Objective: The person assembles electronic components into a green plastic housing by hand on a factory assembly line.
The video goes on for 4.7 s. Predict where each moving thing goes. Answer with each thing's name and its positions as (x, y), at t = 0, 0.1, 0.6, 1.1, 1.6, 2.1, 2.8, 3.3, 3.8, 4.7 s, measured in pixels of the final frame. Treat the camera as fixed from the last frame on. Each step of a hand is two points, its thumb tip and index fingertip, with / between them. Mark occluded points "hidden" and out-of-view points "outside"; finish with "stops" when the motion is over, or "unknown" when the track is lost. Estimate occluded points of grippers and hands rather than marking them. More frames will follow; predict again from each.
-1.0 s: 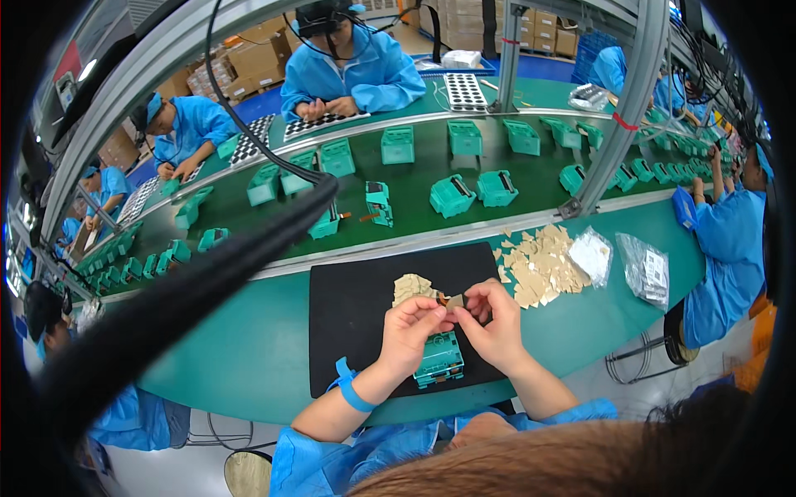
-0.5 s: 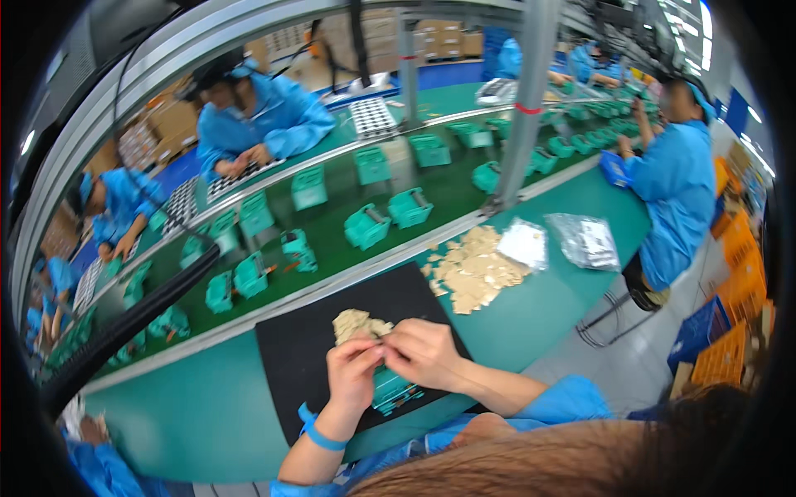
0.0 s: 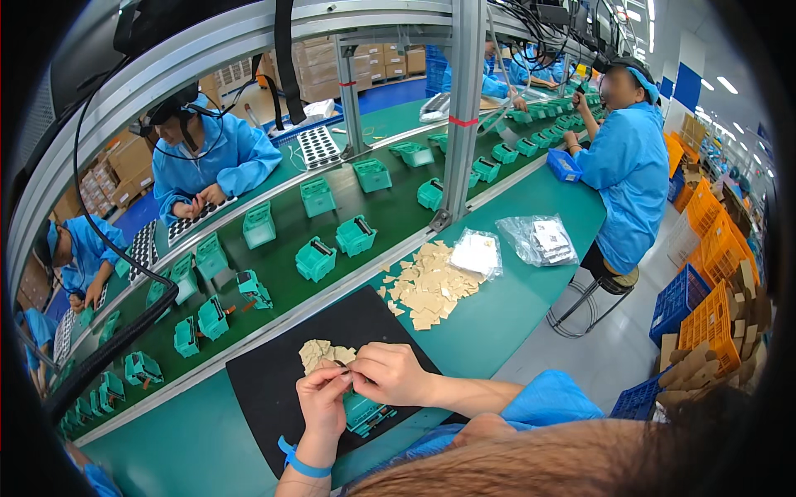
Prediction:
green plastic housing with orange ribbon cable: (367, 410) (367, 410) (367, 410) (367, 410) (367, 410) (367, 410) (367, 410) (367, 410) (385, 394) (389, 392)
small dark adhesive patch: (345, 367) (345, 365) (347, 364) (348, 367) (348, 367) (345, 367) (357, 367) (366, 367) (381, 372) (381, 377)
left hand: (349, 377)/(344, 371) (350, 377)/(345, 371) (352, 378)/(346, 371) (352, 379)/(348, 373) (355, 378)/(352, 371) (348, 375)/(345, 372) (351, 376)/(332, 352) (351, 377)/(343, 351) (388, 415)/(374, 386) (390, 411)/(375, 382)
right hand: (356, 372)/(356, 368) (356, 371)/(356, 368) (358, 372)/(357, 367) (359, 375)/(361, 371) (361, 372)/(362, 371) (406, 322)/(412, 322) (432, 306)/(436, 302) (378, 368)/(372, 360) (385, 370)/(389, 367) (388, 373)/(391, 371)

